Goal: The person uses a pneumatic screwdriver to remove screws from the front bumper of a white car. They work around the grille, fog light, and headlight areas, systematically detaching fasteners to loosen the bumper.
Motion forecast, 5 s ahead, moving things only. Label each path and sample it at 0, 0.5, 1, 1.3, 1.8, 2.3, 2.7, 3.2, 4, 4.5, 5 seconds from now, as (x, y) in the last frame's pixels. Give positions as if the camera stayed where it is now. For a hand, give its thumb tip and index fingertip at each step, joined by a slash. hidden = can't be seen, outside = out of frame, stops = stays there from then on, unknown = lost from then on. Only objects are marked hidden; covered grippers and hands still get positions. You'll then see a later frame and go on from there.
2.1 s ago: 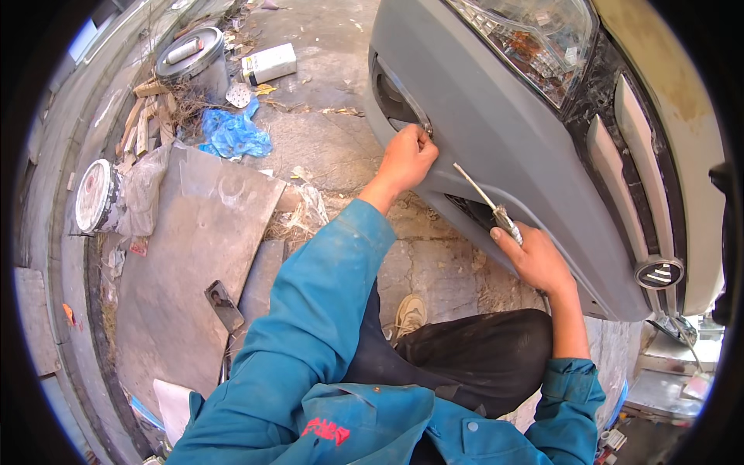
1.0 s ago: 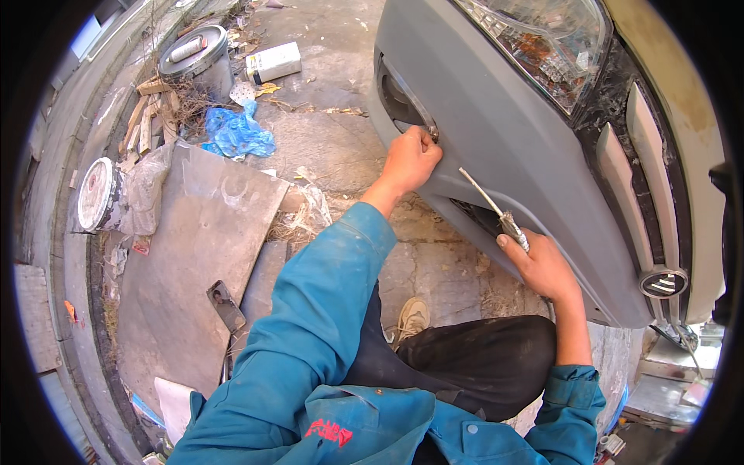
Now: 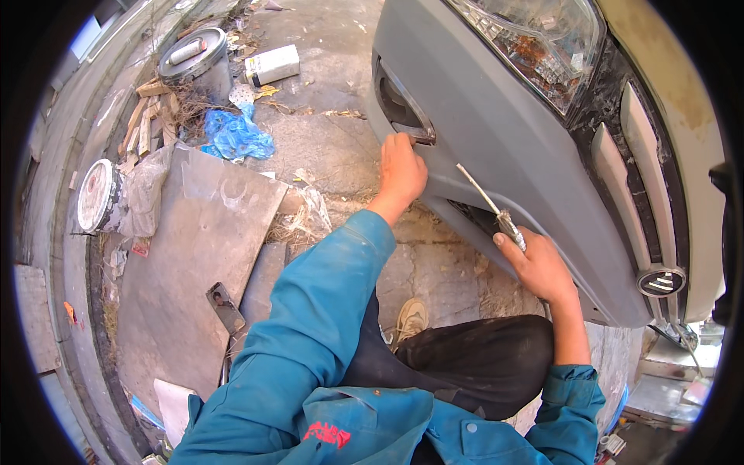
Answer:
metal air gun with long nozzle: (505, 221) (528, 236) (510, 228) (515, 236) (523, 270) (520, 272) (523, 269) (536, 244) (572, 267) (578, 267) (585, 290)
left hand: (414, 150)/(408, 138) (485, 202)/(454, 152) (420, 159)/(388, 148) (433, 154)/(408, 135) (377, 99)/(360, 91) (369, 88)/(366, 84) (371, 109)/(357, 99) (407, 48)/(381, 32) (478, 79)/(434, 22) (458, 82)/(456, 28) (526, 233)/(568, 210)
right hand: (498, 237)/(514, 249) (517, 250)/(531, 264) (502, 244)/(520, 256) (505, 252)/(524, 264) (512, 285)/(528, 285) (511, 288)/(525, 285) (515, 284)/(529, 284) (527, 258)/(539, 266) (561, 282)/(565, 287) (567, 279)/(567, 286) (574, 299)/(567, 316)

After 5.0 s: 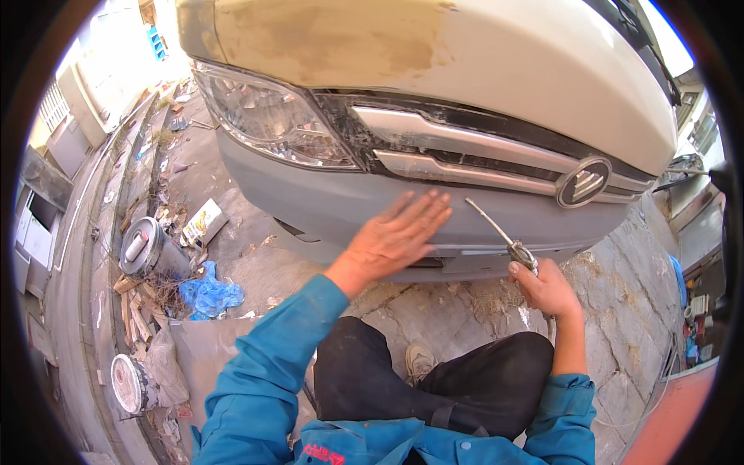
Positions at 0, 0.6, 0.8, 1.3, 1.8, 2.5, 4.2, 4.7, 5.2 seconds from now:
metal air gun with long nozzle: (518, 252) (517, 250) (518, 248) (537, 241) (576, 248) (508, 202) (459, 198) (521, 225) (557, 243)
left hand: (430, 251)/(445, 210) (418, 218)/(388, 155) (406, 253)/(417, 206) (416, 239)/(436, 194) (399, 276)/(405, 236) (385, 334)/(380, 333) (382, 337)/(373, 337) (387, 336)/(379, 336) (391, 337)/(386, 335)
right hand: (510, 268)/(520, 283) (505, 268)/(513, 276) (507, 264)/(515, 273) (527, 253)/(531, 275) (565, 253)/(560, 285) (499, 222)/(516, 248) (451, 222)/(474, 248) (513, 237)/(524, 269) (551, 250)/(549, 282)

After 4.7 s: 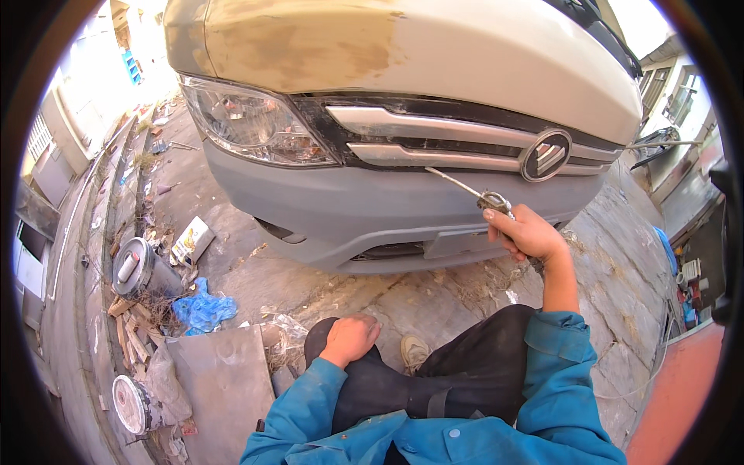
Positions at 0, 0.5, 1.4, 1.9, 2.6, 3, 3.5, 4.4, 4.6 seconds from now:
metal air gun with long nozzle: (491, 201) (529, 215) (546, 213) (555, 210) (475, 200) (568, 200) (499, 193) (403, 187) (413, 196)
right hand: (484, 212)/(500, 242) (523, 222)/(527, 254) (541, 215)/(536, 249) (553, 212)/(539, 245) (476, 209)/(484, 242) (562, 200)/(544, 231) (491, 201)/(495, 234) (395, 203)/(424, 221) (405, 208)/(432, 226)

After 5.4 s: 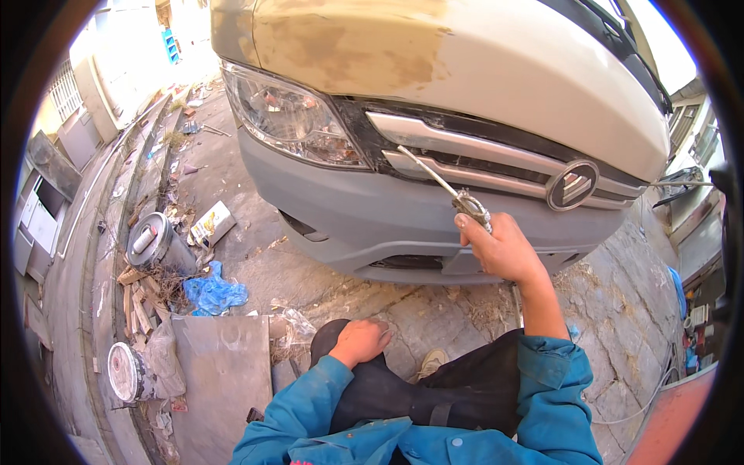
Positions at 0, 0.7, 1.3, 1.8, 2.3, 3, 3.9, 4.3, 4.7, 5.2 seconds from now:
metal air gun with long nozzle: (466, 205) (472, 219) (444, 201) (477, 222) (537, 239) (562, 256) (588, 258) (592, 253) (612, 242) (616, 231)
left hand: (391, 334)/(383, 334) (390, 336)/(384, 333) (386, 335)/(380, 332) (390, 333)/(383, 333) (386, 319)/(383, 314) (352, 286)/(346, 283) (379, 296)/(383, 299) (395, 316)/(395, 312) (389, 318)/(389, 313) (379, 321)/(380, 316)
right hand: (455, 218)/(471, 246) (462, 232)/(482, 258) (434, 215)/(454, 243) (469, 234)/(490, 258) (531, 247)/(535, 276) (558, 261)/(553, 286) (582, 260)/(573, 289) (585, 255)/(574, 286) (604, 238)/(588, 264) (610, 223)/(592, 241)

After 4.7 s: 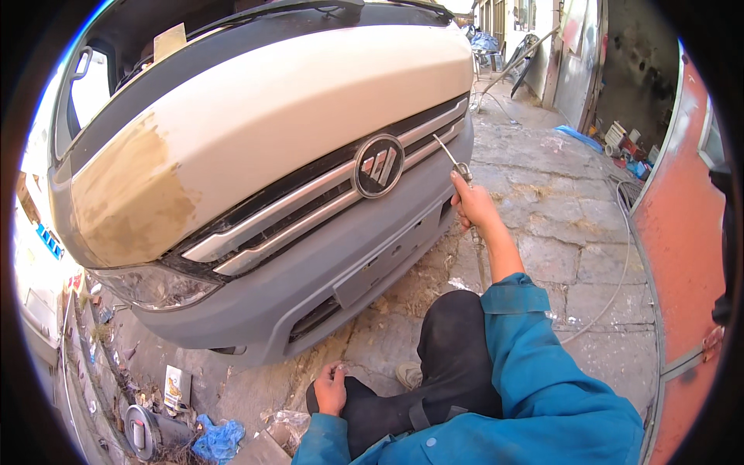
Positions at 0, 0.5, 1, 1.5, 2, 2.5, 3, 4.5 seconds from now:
metal air gun with long nozzle: (462, 171) (464, 156) (476, 129) (483, 113) (479, 129) (472, 161) (472, 167) (469, 179)
left hand: (341, 368)/(340, 363) (334, 375)/(333, 371) (332, 377)/(332, 373) stops
right hand: (451, 174)/(456, 205) (454, 155)/(451, 181) (465, 127)/(462, 152) (474, 111)/(474, 135) (471, 129)/(476, 151) (464, 164)/(473, 187) (464, 173)/(474, 195) (462, 185)/(474, 209)

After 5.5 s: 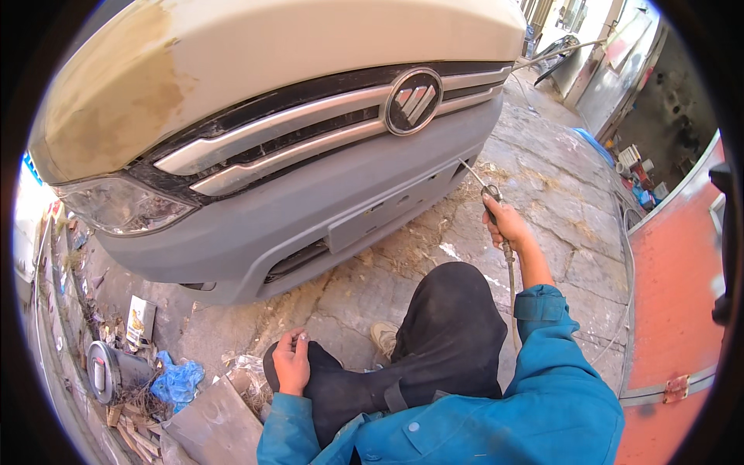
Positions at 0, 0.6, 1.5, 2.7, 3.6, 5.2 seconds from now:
metal air gun with long nozzle: (489, 192) (437, 214) (355, 186) (355, 186) (357, 186) (382, 183)
left hand: (304, 336)/(303, 331) (306, 335)/(304, 330) (309, 331)/(302, 323) (246, 182)/(174, 170) (238, 168)/(160, 164) (324, 223)/(330, 176)
right hand: (484, 197)/(487, 223) (429, 225)/(452, 247) (347, 201)/(384, 219) (348, 206)/(376, 222) (350, 205)/(377, 222) (376, 198)/(405, 219)

